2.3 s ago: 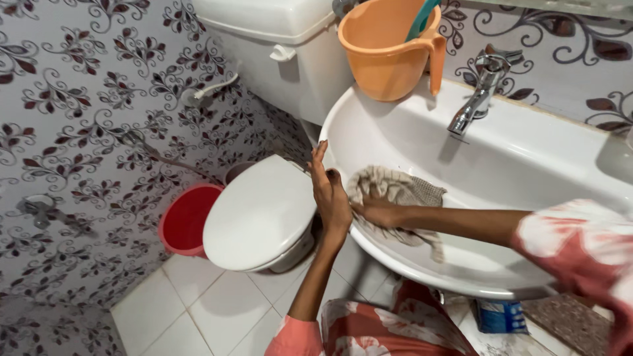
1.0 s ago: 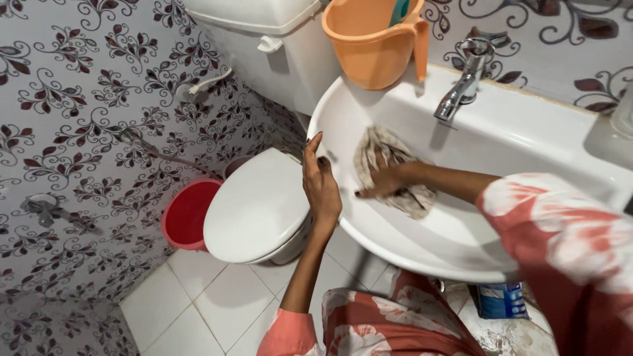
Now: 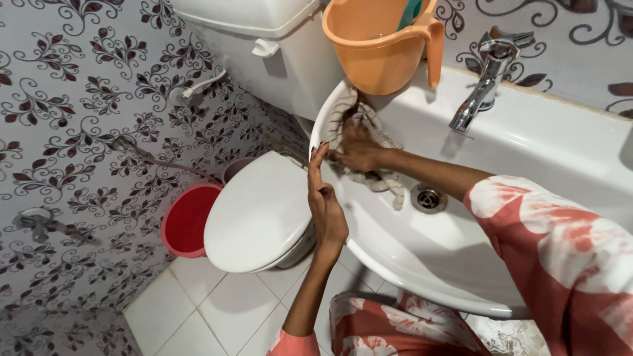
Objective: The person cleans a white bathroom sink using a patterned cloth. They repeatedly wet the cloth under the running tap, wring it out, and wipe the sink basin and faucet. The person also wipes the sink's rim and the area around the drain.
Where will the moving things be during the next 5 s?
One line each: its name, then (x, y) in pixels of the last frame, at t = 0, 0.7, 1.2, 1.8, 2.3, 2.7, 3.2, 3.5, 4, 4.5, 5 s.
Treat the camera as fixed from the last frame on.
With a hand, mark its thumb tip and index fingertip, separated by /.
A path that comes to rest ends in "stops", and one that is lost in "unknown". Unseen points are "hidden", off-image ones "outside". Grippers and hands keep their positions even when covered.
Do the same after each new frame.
beige striped cloth: (364, 143) (428, 216) (355, 177) (400, 174) (378, 208) (374, 147) (404, 179) (429, 220) (378, 185) (382, 170) (414, 210)
left hand: (320, 184)/(324, 146) (315, 187)/(322, 148) (318, 191)/(322, 149) (330, 182)/(328, 146) (319, 185)/(321, 148) (334, 178)/(332, 145) (351, 175)/(340, 150) (346, 174)/(337, 153) (336, 174)/(333, 150) (340, 172)/(335, 149) (342, 172)/(335, 150)
right hand: (329, 158)/(341, 133) (392, 255)/(392, 236) (334, 182)/(335, 161) (365, 187)/(378, 160) (356, 226)/(351, 201) (348, 144)/(347, 124) (387, 185)/(379, 163) (403, 260)/(384, 235) (353, 182)/(346, 168) (373, 156)/(362, 124) (389, 202)/(370, 180)

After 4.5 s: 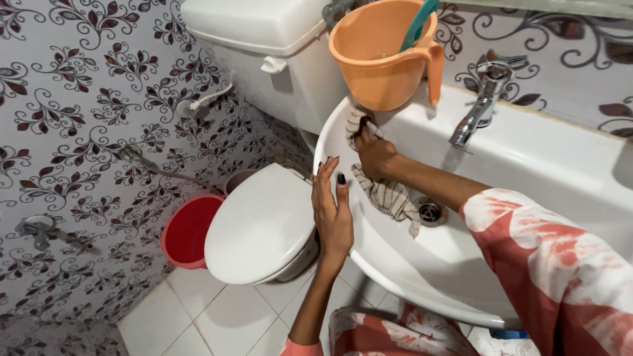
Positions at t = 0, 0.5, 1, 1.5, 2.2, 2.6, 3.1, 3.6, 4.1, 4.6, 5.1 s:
beige striped cloth: (382, 180) (413, 220) (375, 166) (398, 198) (386, 177) (393, 201) (372, 161) (394, 173) (442, 237) (477, 205) (438, 179)
left hand: (341, 181)/(336, 160) (343, 181)/(336, 160) (347, 178)/(338, 157) (343, 179)/(338, 159) (345, 177)/(338, 157) (343, 178)/(336, 159) (341, 181)/(336, 158) (360, 181)/(347, 162) (359, 180)/(346, 163) (365, 186)/(351, 167) (364, 182)/(347, 164)
right hand: (372, 167)/(362, 136) (389, 211)/(370, 190) (360, 147)/(350, 126) (388, 185)/(374, 161) (369, 161)/(357, 138) (374, 198)/(355, 182) (352, 160)/(347, 140) (382, 182)/(368, 141) (430, 237)/(410, 208) (497, 180)/(495, 148) (433, 166)/(401, 127)

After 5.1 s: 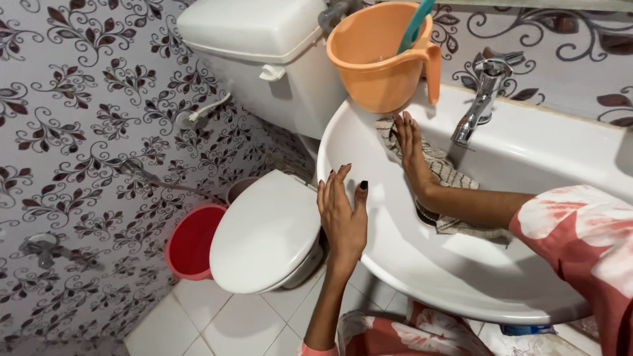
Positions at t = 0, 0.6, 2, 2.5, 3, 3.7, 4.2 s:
beige striped cloth: (437, 178) (470, 220) (427, 200) (452, 173) (456, 168) (434, 176) (470, 191)
left hand: (365, 184)/(346, 167) (362, 181)/(342, 165) (430, 181)/(427, 160) (454, 148)/(440, 114) (456, 144)/(445, 116) (455, 135)/(448, 126) (465, 103)/(457, 99)
right hand: (431, 165)/(397, 129) (441, 239)/(435, 209) (506, 137)/(490, 124) (446, 68)/(454, 69) (444, 68)/(449, 71) (515, 77)/(511, 61) (478, 111)/(470, 92)

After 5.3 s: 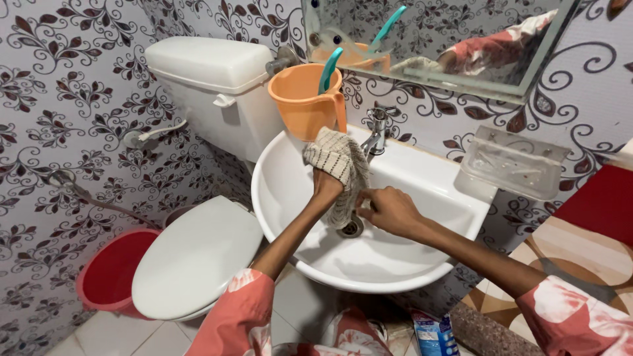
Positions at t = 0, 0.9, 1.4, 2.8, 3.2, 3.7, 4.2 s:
beige striped cloth: (341, 170) (350, 160) (370, 143) (363, 175) (333, 167) (363, 187) (370, 182)
left hand: (353, 160)/(347, 141) (345, 171)/(341, 158) (368, 162)/(369, 148) (346, 178)/(346, 178) (348, 181)/(346, 175) (351, 161)/(339, 171) (367, 135)/(362, 152)
right hand: (359, 211)/(361, 201) (387, 193)/(406, 185) (375, 124)/(373, 112) (381, 186)/(381, 174) (360, 209)/(372, 197) (387, 176)/(396, 163) (375, 140)/(381, 127)

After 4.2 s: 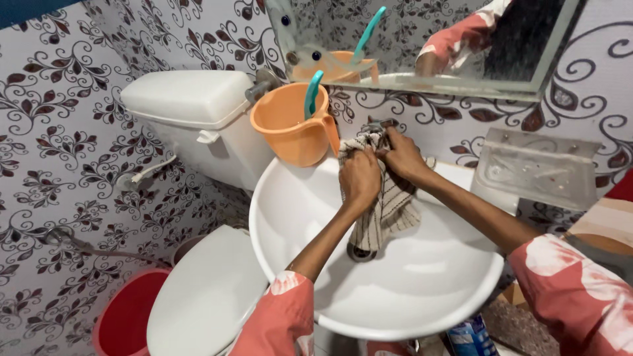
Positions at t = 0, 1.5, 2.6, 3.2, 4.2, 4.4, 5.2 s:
beige striped cloth: (381, 198) (380, 222) (387, 207) (383, 215) (385, 216) (382, 216) (395, 203)
left hand: (369, 149)/(367, 165) (352, 186)/(347, 184) (368, 146)/(367, 165) (376, 178)/(359, 180) (367, 151)/(368, 166) (366, 152)/(372, 168) (375, 164)/(374, 173)
right hand: (380, 151)/(384, 135) (402, 192)/(397, 180) (386, 152)/(388, 147) (395, 195)/(390, 189) (386, 158)/(389, 136) (380, 158)/(380, 146) (400, 154)/(408, 142)

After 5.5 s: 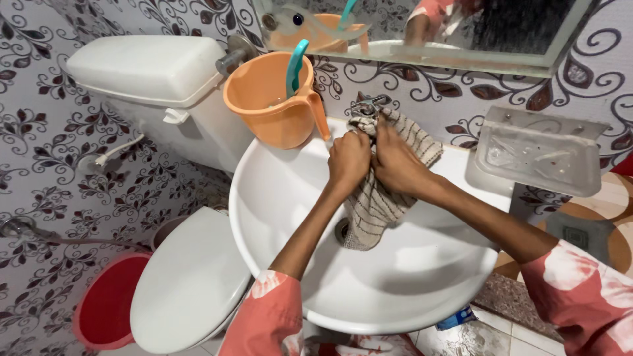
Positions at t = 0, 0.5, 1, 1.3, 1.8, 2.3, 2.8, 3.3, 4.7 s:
left hand: (362, 132)/(360, 147) (359, 136)/(359, 150) (353, 147)/(347, 149) (369, 137)/(361, 148) (365, 133)/(358, 144) (366, 144)/(361, 150) (371, 137)/(363, 152) (358, 144)/(355, 148) (380, 139)/(364, 139)
right hand: (383, 156)/(383, 118) (375, 146)/(385, 129) (386, 158)/(389, 139) (381, 143)/(380, 124) (390, 137)/(389, 133) (384, 153)/(385, 135) (387, 141)/(389, 133) (387, 150)/(388, 148) (380, 142)/(379, 125)

